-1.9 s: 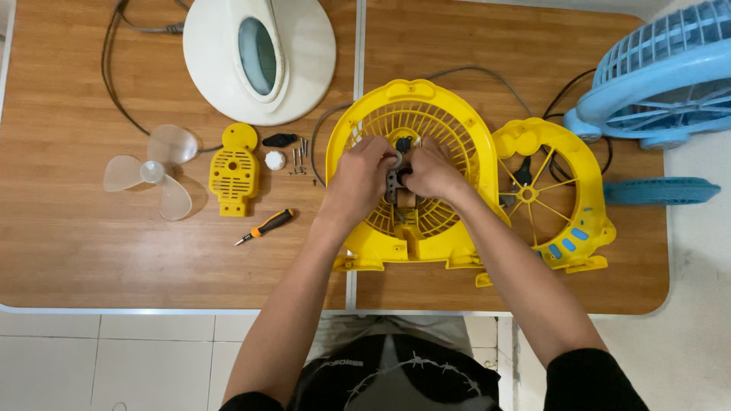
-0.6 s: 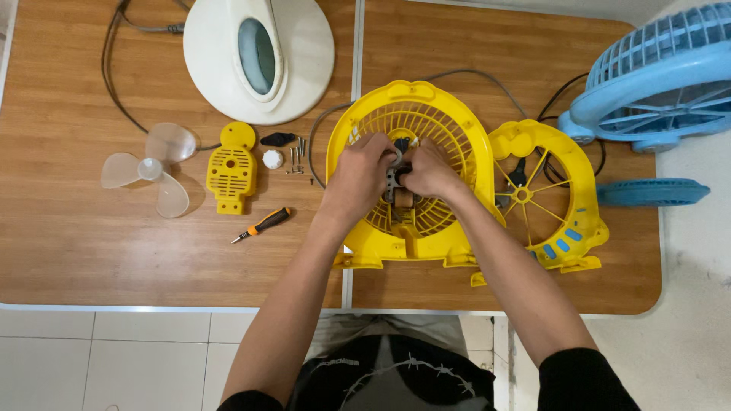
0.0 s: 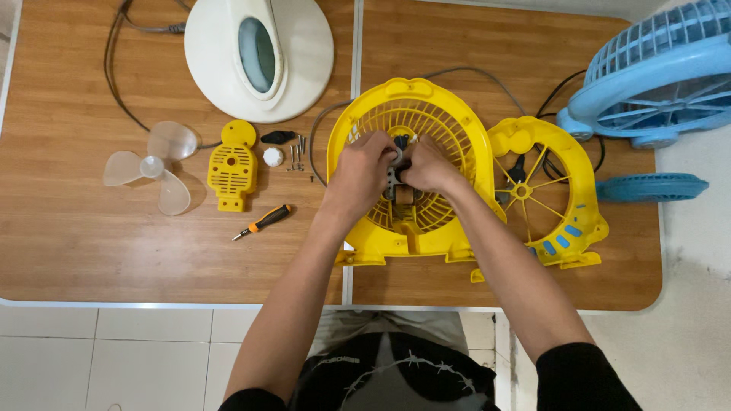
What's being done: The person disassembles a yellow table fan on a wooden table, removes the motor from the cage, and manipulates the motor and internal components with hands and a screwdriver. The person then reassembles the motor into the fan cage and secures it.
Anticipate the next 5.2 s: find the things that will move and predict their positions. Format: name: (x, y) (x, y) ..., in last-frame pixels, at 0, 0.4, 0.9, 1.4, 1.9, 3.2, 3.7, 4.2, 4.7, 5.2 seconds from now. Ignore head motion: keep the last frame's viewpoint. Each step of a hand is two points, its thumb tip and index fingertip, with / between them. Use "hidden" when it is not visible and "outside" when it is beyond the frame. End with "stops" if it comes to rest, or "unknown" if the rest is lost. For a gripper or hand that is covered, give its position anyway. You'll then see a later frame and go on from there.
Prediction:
right hand: (404, 180)/(400, 166) (404, 178)/(404, 163) (408, 176)/(400, 167) (403, 179)/(403, 166) (402, 178)/(400, 163) (406, 173)/(405, 165) (402, 177)/(401, 166) (401, 178)/(400, 165) (402, 180)/(402, 165) (421, 167)/(418, 154)

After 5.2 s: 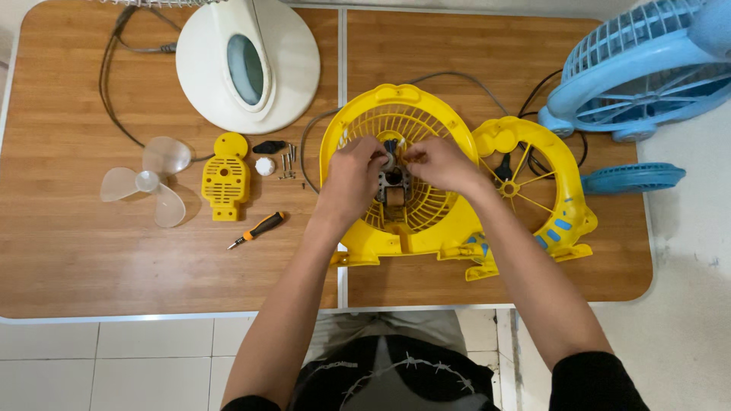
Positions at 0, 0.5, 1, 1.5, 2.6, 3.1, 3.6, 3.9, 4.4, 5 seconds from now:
silver motor bearing bracket: (386, 161) (369, 159) hidden hidden hidden hidden hidden hidden hidden hidden
left hand: (384, 158)/(381, 154) (362, 132)/(366, 133) (390, 159)/(388, 156) (385, 174)/(378, 168) (372, 179)/(373, 175) (370, 183)/(371, 178) (387, 190)/(379, 178) (388, 183)/(379, 174) (384, 180)/(384, 174) (382, 178)/(378, 175)
right hand: (411, 168)/(408, 156) (393, 167)/(389, 162) (396, 179)/(404, 166) (402, 179)/(407, 167) (401, 183)/(404, 165) (402, 191)/(406, 162) (403, 181)/(406, 162) (405, 178)/(404, 169) (404, 204)/(401, 171) (411, 202)/(400, 173)

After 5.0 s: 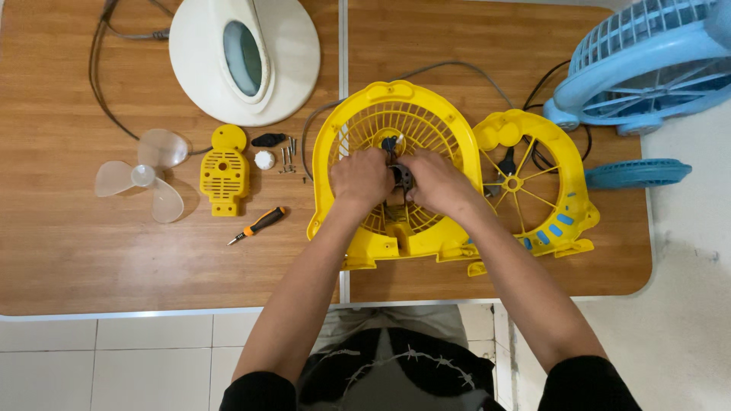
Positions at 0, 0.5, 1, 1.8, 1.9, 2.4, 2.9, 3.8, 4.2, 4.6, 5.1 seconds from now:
left hand: (382, 173)/(378, 171) (383, 169)/(381, 162) (367, 171)/(371, 166) (378, 191)/(371, 173) (378, 193)/(372, 174) (377, 184)/(373, 177) (391, 190)/(375, 184) (385, 187)/(378, 180) (384, 191)/(379, 176) (386, 196)/(384, 179) (384, 190)/(395, 171)
right hand: (412, 198)/(401, 168) (403, 199)/(403, 167) (397, 175)/(399, 167) (405, 181)/(401, 167) (405, 181)/(402, 170) (405, 181)/(401, 168) (398, 181)/(400, 174) (421, 187)/(410, 174) (417, 192)/(410, 176) (417, 193)/(407, 175) (416, 198)/(403, 181)

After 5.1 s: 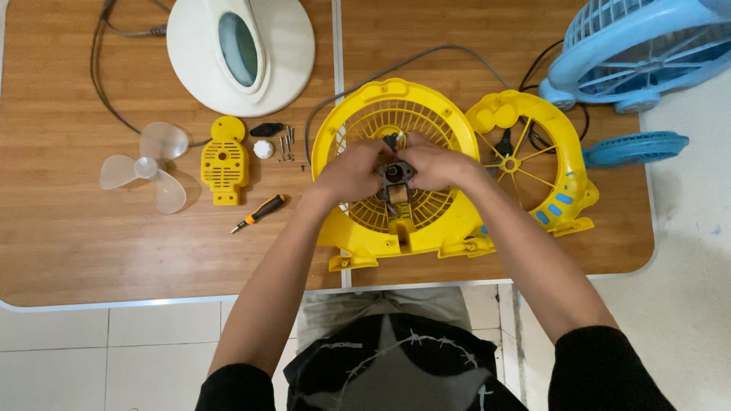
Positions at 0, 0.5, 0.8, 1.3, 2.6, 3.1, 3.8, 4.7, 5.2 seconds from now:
silver motor bearing bracket: hidden (381, 161) (393, 166) (402, 175) (398, 170) (400, 168) (398, 165) (398, 168) (404, 165)
left hand: (380, 176)/(390, 157) (384, 163)/(385, 157) (401, 173)/(392, 164) (397, 179)/(397, 173) (390, 174)/(399, 154) (395, 174)/(397, 153) (395, 177)/(397, 154) (395, 181)/(399, 155) (396, 172)/(399, 168)

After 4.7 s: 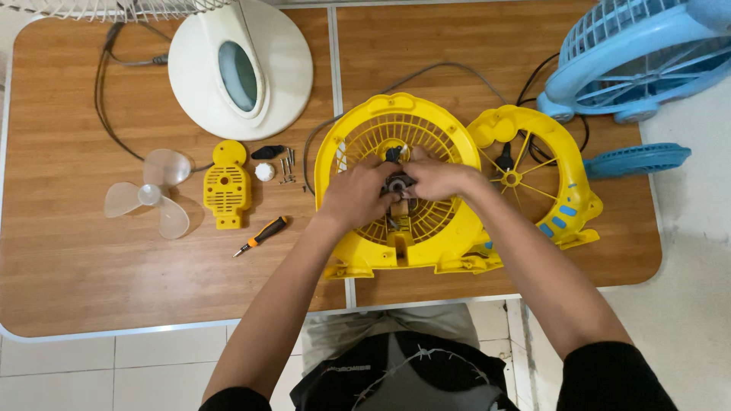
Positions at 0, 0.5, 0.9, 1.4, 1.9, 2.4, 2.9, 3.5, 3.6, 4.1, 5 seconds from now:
silver motor bearing bracket: (396, 186) (402, 183) (404, 184) (383, 163) (382, 163) (380, 164) (382, 165) (382, 166) (381, 168) (382, 177) (395, 183)
left hand: (394, 199)/(396, 173) (394, 189)/(398, 186) (393, 190)/(399, 185) (376, 167)/(375, 159) (376, 167)/(376, 159) (378, 166)/(378, 161) (380, 168)/(377, 162) (380, 169)/(377, 163) (380, 170)/(377, 165) (378, 180)/(378, 174) (401, 208)/(396, 187)
right hand: (405, 196)/(403, 180) (411, 186)/(403, 179) (414, 191)/(401, 176) (404, 179)/(405, 177) (398, 184)/(393, 174) (397, 186)/(393, 173) (397, 184)/(393, 173) (396, 184)/(394, 172) (396, 186)/(392, 178) (390, 184)/(395, 174) (407, 181)/(400, 181)

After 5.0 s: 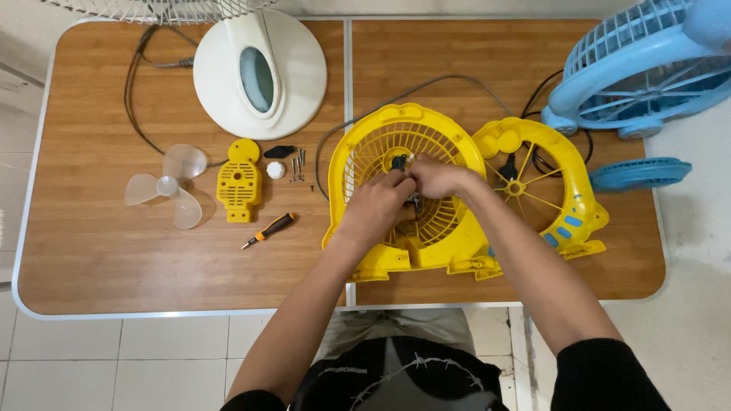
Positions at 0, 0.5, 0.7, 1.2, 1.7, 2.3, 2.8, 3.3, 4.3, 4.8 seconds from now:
left hand: (411, 211)/(408, 190) (401, 196)/(401, 177) (403, 201)/(397, 179) (403, 203)/(396, 178) (407, 207)/(392, 178) (406, 208)/(388, 179) (385, 206)/(388, 191) (381, 200)/(390, 185) stops
right hand: (417, 187)/(410, 187) (417, 192)/(408, 183) (414, 196)/(402, 184) (415, 198)/(407, 188) (414, 197)/(405, 190) (420, 201)/(408, 190) stops

